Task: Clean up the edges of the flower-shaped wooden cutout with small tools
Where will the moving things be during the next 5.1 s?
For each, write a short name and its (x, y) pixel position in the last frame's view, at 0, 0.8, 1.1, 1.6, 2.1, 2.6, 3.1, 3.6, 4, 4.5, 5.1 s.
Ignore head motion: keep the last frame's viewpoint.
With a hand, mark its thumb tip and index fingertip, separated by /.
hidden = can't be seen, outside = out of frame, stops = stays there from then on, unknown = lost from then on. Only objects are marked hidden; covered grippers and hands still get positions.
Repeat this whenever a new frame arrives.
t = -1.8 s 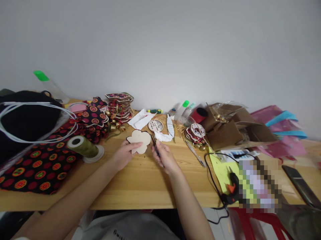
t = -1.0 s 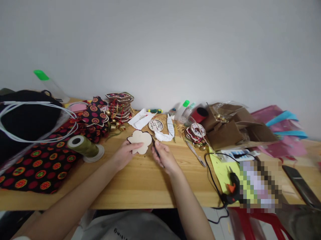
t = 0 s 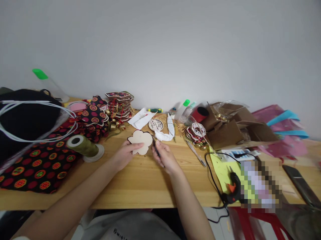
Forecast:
flower-shaped wooden cutout: (140, 142) (141, 142) (140, 142) (141, 142) (143, 147) (132, 139) (131, 142) stops
small dark thread snips: (156, 149) (157, 149) (157, 150) (157, 148) (164, 136) (160, 136) (148, 144) (146, 152) (145, 152) (146, 153) (147, 150)
left hand: (145, 144)/(144, 139) (145, 144)/(144, 139) (146, 144)/(144, 139) (145, 145)/(143, 139) (149, 155)/(144, 148) (137, 143)/(134, 141) (134, 145)/(136, 144) (134, 146)/(137, 144) stops
right hand: (157, 140)/(153, 152) (157, 140)/(153, 152) (157, 140)/(153, 152) (158, 139)/(154, 151) (159, 137)/(160, 143) (156, 138)/(158, 141) (148, 143)/(146, 152) (148, 147)/(143, 157) stops

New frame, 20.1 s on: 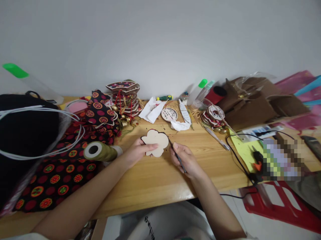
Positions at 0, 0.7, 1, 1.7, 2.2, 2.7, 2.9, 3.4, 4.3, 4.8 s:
small dark thread snips: (176, 154) (177, 154) (176, 153) (177, 153) (177, 154) (179, 150) (180, 149) (175, 152) stops
right hand: (173, 143)/(173, 156) (174, 144)/(172, 157) (175, 143)/(172, 155) (175, 142)/(171, 154) (174, 143)/(172, 156) (178, 140)/(173, 151) (181, 138)/(172, 149) (175, 142)/(169, 154) (173, 143)/(171, 155) (174, 144)/(170, 153)

